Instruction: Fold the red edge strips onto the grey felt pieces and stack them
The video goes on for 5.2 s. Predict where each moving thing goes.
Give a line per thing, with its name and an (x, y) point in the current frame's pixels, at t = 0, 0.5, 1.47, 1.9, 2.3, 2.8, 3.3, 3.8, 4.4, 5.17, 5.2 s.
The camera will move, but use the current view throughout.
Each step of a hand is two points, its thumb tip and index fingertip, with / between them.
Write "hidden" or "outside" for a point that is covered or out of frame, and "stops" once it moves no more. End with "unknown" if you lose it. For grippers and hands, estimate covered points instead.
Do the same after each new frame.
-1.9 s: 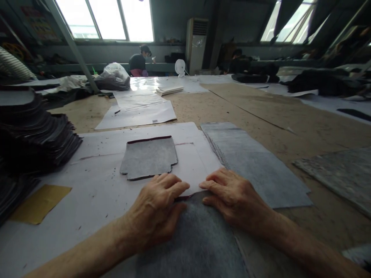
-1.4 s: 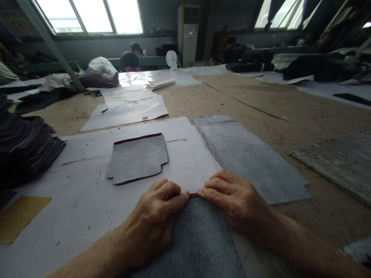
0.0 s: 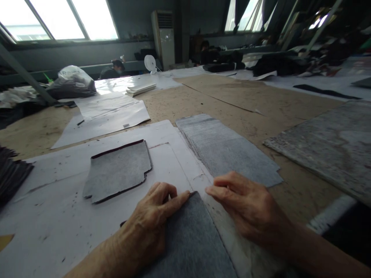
grey felt piece with red edge: (177, 246) (179, 243) (181, 244) (181, 246) (186, 246) (181, 260) (170, 273) (167, 233) (112, 188) (124, 171) (123, 171)
left hand: (163, 213)/(194, 194) (162, 219)/(195, 196) (169, 224)/(198, 197) (164, 207)/(181, 189) (167, 211)/(167, 208) (168, 211)/(163, 214) (163, 217)/(160, 222) (140, 211)/(141, 213) (82, 164)/(89, 164) (96, 154)/(104, 152) (97, 154)/(104, 152)
right hand: (222, 193)/(205, 192) (219, 206)/(200, 198) (219, 198)/(203, 197) (222, 202)/(199, 197) (219, 182)/(208, 179) (196, 191)/(193, 197) (172, 205)/(182, 214) (187, 188)/(199, 198) (135, 142)/(141, 148) (136, 138)/(143, 140) (137, 138)/(143, 140)

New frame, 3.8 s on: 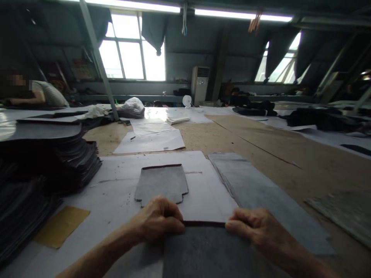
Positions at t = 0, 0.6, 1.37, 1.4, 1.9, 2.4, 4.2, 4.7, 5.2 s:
grey felt piece with red edge: (206, 256) (165, 199) (163, 187) (162, 187) (161, 185) stops
grey felt piece with red edge: (267, 195) (267, 195) (267, 195) (267, 195) (267, 195) (254, 191) (217, 248) (196, 267) outside
left hand: (185, 226)/(181, 229) (147, 173)/(148, 174) (146, 166)/(150, 166) (146, 166)/(150, 165) (141, 162)/(142, 157) (198, 211)/(202, 205) unknown
right hand: (224, 220)/(234, 235) (183, 166)/(185, 172) (176, 161)/(180, 164) (176, 161)/(180, 164) (214, 178)/(211, 181) (263, 213)/(265, 214) (268, 244)/(267, 252) (174, 273)/outside (192, 225)/(186, 216)

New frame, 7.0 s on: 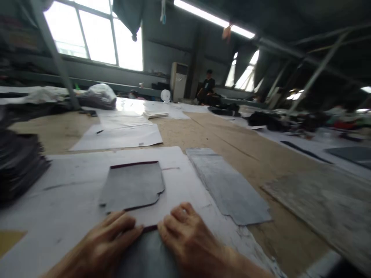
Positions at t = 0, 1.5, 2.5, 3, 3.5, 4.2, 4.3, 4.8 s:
grey felt piece with red edge: (150, 259) (153, 273) outside outside (174, 269) stops
left hand: (124, 235)/(145, 231) (99, 264)/(112, 266) (125, 242)/(143, 231) (159, 232)/(171, 217) (180, 222)/(190, 215) (178, 231)/(196, 218) (177, 232)/(196, 218) (178, 237)/(199, 219)
right hand: (164, 238)/(159, 231) (159, 235)/(125, 234) (199, 247)/(180, 241) (194, 249)/(181, 252) (219, 240)/(200, 226) (216, 240)/(197, 225) (214, 240)/(197, 225) (217, 229)/(201, 217)

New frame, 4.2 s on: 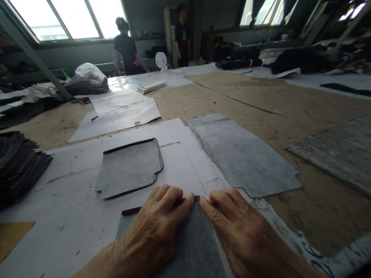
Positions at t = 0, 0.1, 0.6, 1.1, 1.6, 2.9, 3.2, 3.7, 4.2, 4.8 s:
grey felt piece with red edge: (177, 247) (177, 246) (178, 247) (179, 252) (173, 259) (132, 220) (109, 202) (130, 168) (125, 169) (125, 169)
grey felt piece with red edge: (243, 154) (243, 154) (243, 154) (243, 154) (243, 154) (243, 154) (243, 154) (243, 154) (243, 154) (238, 145)
left hand: (176, 212)/(198, 197) (176, 214)/(198, 197) (178, 218)/(201, 198) (165, 214)/(189, 199) (167, 222)/(190, 205) (114, 211)/(119, 217) (93, 163)/(99, 172) (111, 148)/(117, 149) (99, 145)/(104, 141) (175, 199)/(188, 198)
right hand: (222, 221)/(199, 205) (221, 220)/(199, 205) (224, 209)/(203, 196) (223, 218)/(199, 204) (228, 197)/(205, 191) (159, 183)/(170, 196) (145, 145)/(152, 153) (147, 136)/(152, 137) (158, 136)/(160, 134) (238, 171)/(238, 170)

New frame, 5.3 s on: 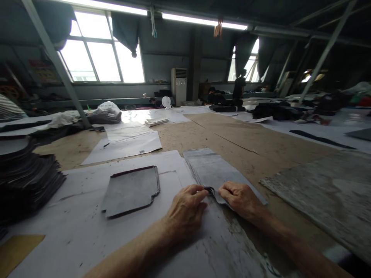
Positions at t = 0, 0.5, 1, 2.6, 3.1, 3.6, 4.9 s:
grey felt piece with red edge: (223, 175) (227, 176) (224, 175) hidden outside (128, 277) (118, 241)

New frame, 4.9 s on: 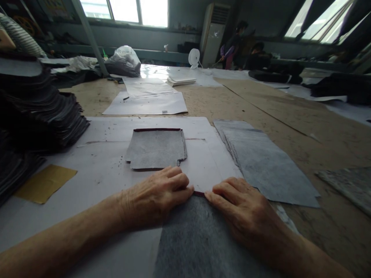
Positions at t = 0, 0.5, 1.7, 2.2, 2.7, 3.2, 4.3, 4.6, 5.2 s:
grey felt piece with red edge: (200, 239) (198, 237) (195, 224) (196, 232) (215, 240) (229, 239) (228, 240) (232, 242) (232, 243)
left hand: (181, 196)/(195, 194) (184, 200)/(184, 204) (154, 226)/(174, 212) (153, 223)/(173, 215) (186, 197)/(200, 186) (233, 199)/(246, 204) (235, 209)/(255, 210) (233, 209)/(251, 213) (215, 205)/(236, 205)
right hand: (219, 200)/(207, 201) (207, 199)/(195, 197) (202, 202)/(176, 190) (208, 198)/(174, 190) (243, 200)/(237, 184) (278, 214)/(261, 201) (289, 225)/(266, 209) (290, 234)/(256, 208) (275, 228)/(245, 206)

